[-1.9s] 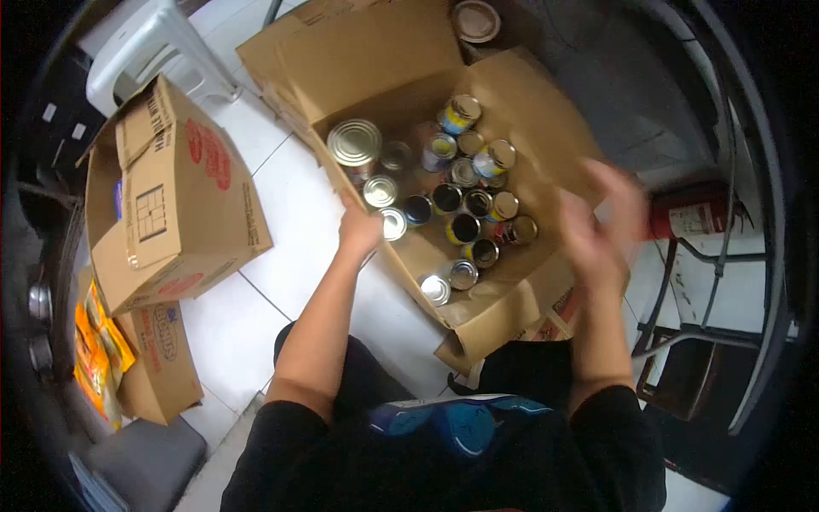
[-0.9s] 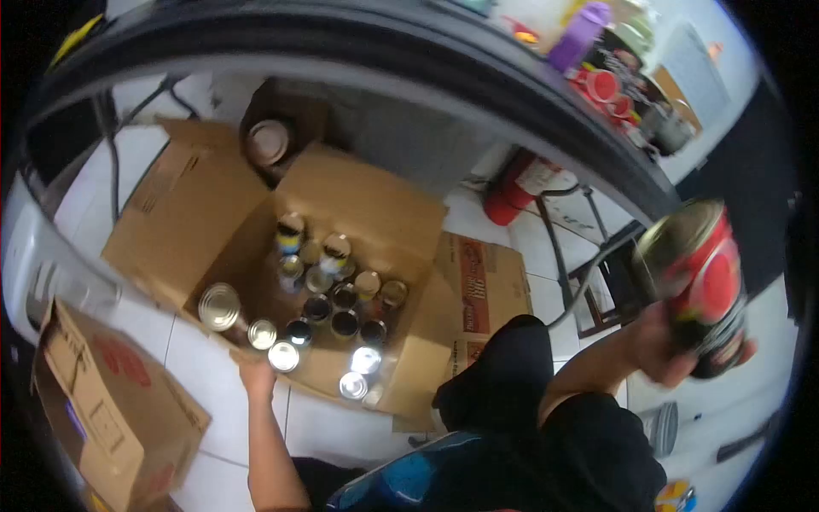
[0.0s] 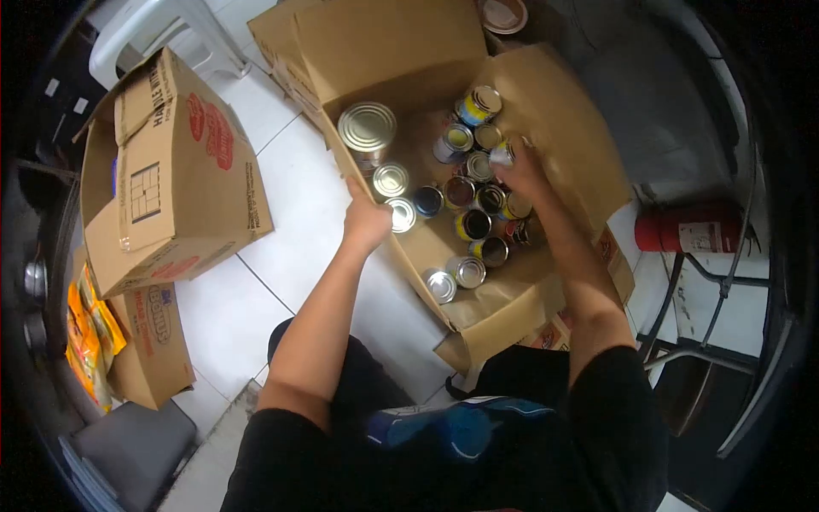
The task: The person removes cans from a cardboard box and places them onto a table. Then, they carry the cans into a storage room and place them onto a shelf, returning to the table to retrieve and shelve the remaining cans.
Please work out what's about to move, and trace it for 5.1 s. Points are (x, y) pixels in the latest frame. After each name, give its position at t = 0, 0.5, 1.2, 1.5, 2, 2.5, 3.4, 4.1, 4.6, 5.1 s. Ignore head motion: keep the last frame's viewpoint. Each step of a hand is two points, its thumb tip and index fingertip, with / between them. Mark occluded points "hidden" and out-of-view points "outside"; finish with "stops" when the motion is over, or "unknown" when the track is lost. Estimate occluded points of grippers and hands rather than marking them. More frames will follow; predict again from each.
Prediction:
yellow and blue condensed milk can: (479, 105) (483, 108) (689, 450) hidden hidden hidden hidden hidden hidden hidden
yellow and blue condensed milk can: (503, 155) (503, 155) (520, 151) (638, 251) hidden hidden hidden hidden hidden hidden
yellow and blue condensed milk can: (459, 192) (459, 192) (459, 192) (459, 192) (459, 192) (459, 192) (459, 192) (455, 194) (449, 197) (400, 191)
yellow and blue condensed milk can: (491, 198) (491, 198) (491, 198) (491, 198) (491, 198) (491, 198) (491, 198) (491, 198) (487, 192) (472, 202)
left hand: (385, 207)/(345, 181) (385, 206)/(347, 176) (540, 169)/(534, 142) (672, 316)/(694, 181) unknown
right hand: (493, 163)/(508, 129) (474, 108)/(497, 87) (683, 475)/(722, 439) unknown

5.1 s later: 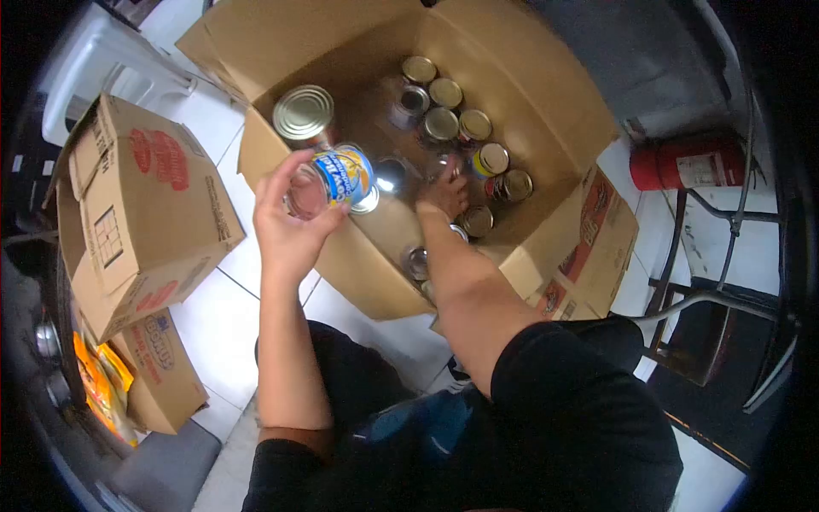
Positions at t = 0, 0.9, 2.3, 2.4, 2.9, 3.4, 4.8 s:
yellow and blue condensed milk can: (330, 180) (423, 214) (405, 199) (462, 177) hidden hidden hidden
left hand: (338, 207)/(308, 156) (453, 203)/(442, 184) (451, 203)/(448, 165) (462, 198)/(457, 153) unknown

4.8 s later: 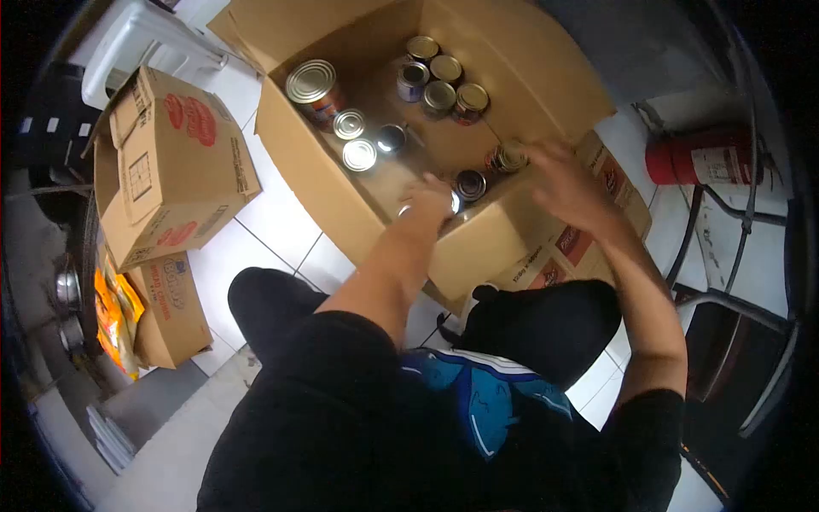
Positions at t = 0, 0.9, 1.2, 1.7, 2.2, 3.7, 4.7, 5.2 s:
yellow and blue condensed milk can: (448, 202) (357, 162) (295, 139) (242, 200) (234, 204) hidden hidden hidden
yellow and blue condensed milk can: (468, 186) (456, 180) (444, 182) hidden hidden (652, 368) hidden hidden
yellow and blue condensed milk can: (415, 222) (415, 222) (415, 222) (415, 222) (416, 222) (571, 397) hidden hidden
left hand: (445, 199)/(434, 184) (424, 164)/(402, 152) (249, 138)/(271, 128) (195, 213)/(222, 188) (191, 223)/(213, 192) unknown
right hand: (534, 186)/(520, 153) (468, 188)/(462, 176) (448, 196)/(435, 187) (418, 209)/(398, 221) (429, 226)/(392, 213) (648, 410)/(650, 356) unknown

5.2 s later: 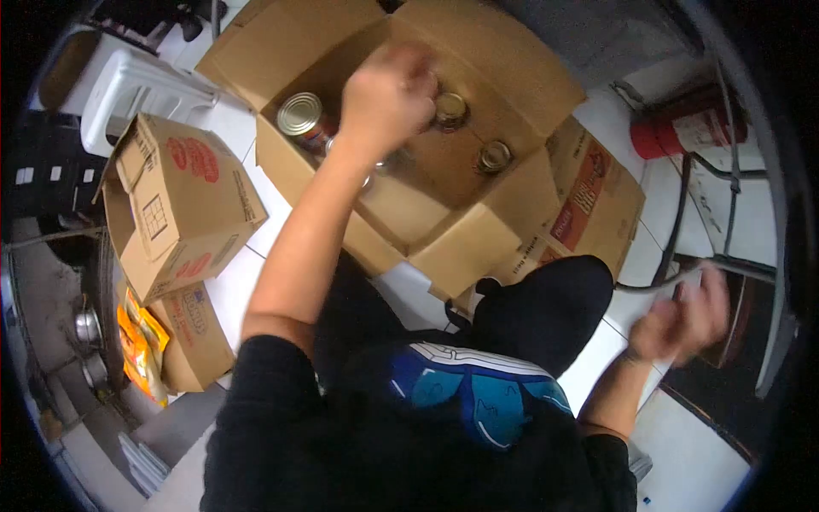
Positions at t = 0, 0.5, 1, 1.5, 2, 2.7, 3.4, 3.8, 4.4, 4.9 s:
left hand: (433, 95)/(432, 78) (384, 149)/(382, 138) (369, 368)/(351, 302) unknown
right hand: (665, 286)/(688, 272) (464, 237)/(469, 233) (502, 381)/(503, 371) unknown

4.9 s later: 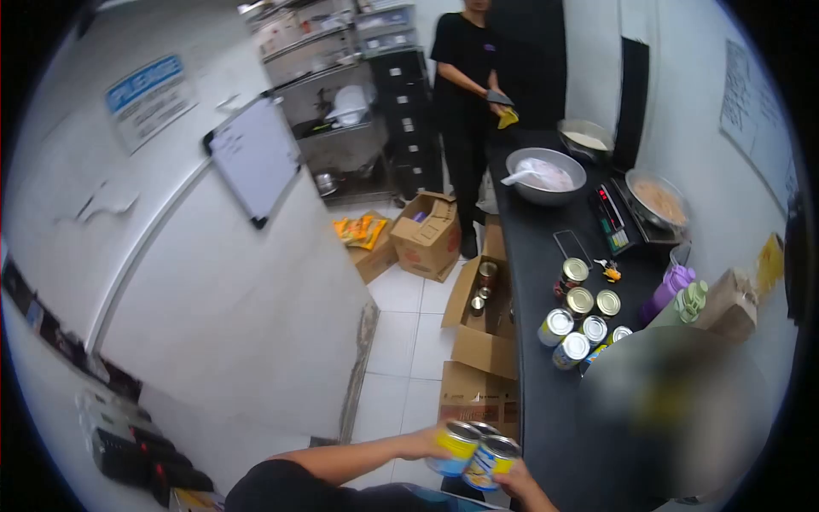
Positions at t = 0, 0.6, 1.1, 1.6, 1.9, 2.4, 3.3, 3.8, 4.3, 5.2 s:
yellow and blue condensed milk can: (491, 462) outside (161, 488) (93, 425) (90, 414) (76, 365) (75, 337) (73, 328) (73, 322) (91, 294)
yellow and blue condensed milk can: (453, 448) outside (162, 509) (97, 451) (90, 433) (72, 378) (74, 349) (72, 339) (72, 333) (85, 296)
left hand: (448, 459)/(465, 429) outside (152, 510)/(162, 502) (90, 449)/(101, 448) (82, 431)/(93, 431) (67, 376)/(75, 376) (70, 348)/(76, 350) (68, 337)/(75, 340) (69, 331)/(74, 334) (84, 293)/(89, 294)
right hand: (487, 478)/(487, 446) outside (153, 487)/(159, 489) (86, 420)/(96, 430) (84, 409)/(92, 417) (73, 365)/(77, 367) (73, 336)/(76, 339) (71, 326)/(75, 330) (71, 320)/(74, 324) (89, 294)/(93, 294)

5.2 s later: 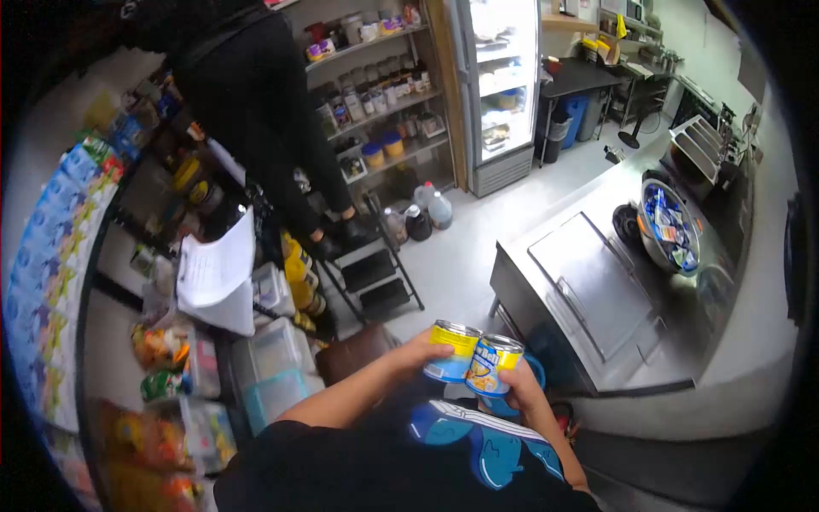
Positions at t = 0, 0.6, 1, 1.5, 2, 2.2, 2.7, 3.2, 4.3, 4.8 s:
yellow and blue condensed milk can: (494, 366) (430, 184) (425, 119) (433, 97) (544, 144) (585, 184) (627, 232) hidden hidden hidden
yellow and blue condensed milk can: hidden (416, 166) (412, 109) (427, 90) (549, 132) (597, 173) (644, 227) hidden hidden hidden
yellow and blue condensed milk can: (452, 352) (403, 178) (403, 119) (413, 99) (530, 130) (578, 165) (628, 214) hidden hidden hidden
white and purple labeled can: (370, 32) (370, 32) (370, 32) (370, 32) (370, 32) (370, 32) (370, 32) (370, 32) (354, 38) (331, 49)
purple and yellow ube can: (389, 27) (389, 27) (389, 27) (389, 27) (389, 27) (389, 27) (389, 27) (389, 27) (393, 26) (359, 41)
left hand: (454, 350)/(467, 335) (404, 176)/(409, 171) (404, 118)/(406, 117) (410, 97)/(417, 101) (526, 126)/(539, 134) (572, 161)/(590, 171) (613, 209)/(639, 219) (573, 100)/(577, 88) (366, 34)/(349, 28) (347, 43)/(330, 39)
right hand: (495, 373)/(488, 346) (430, 185)/(426, 179) (427, 122)/(422, 115) (430, 101)/(433, 93) (538, 141)/(553, 144) (579, 179)/(596, 187) (611, 227)/(638, 238) (638, 141)/(649, 138) (394, 23)/(394, 13) (363, 36)/(363, 26)

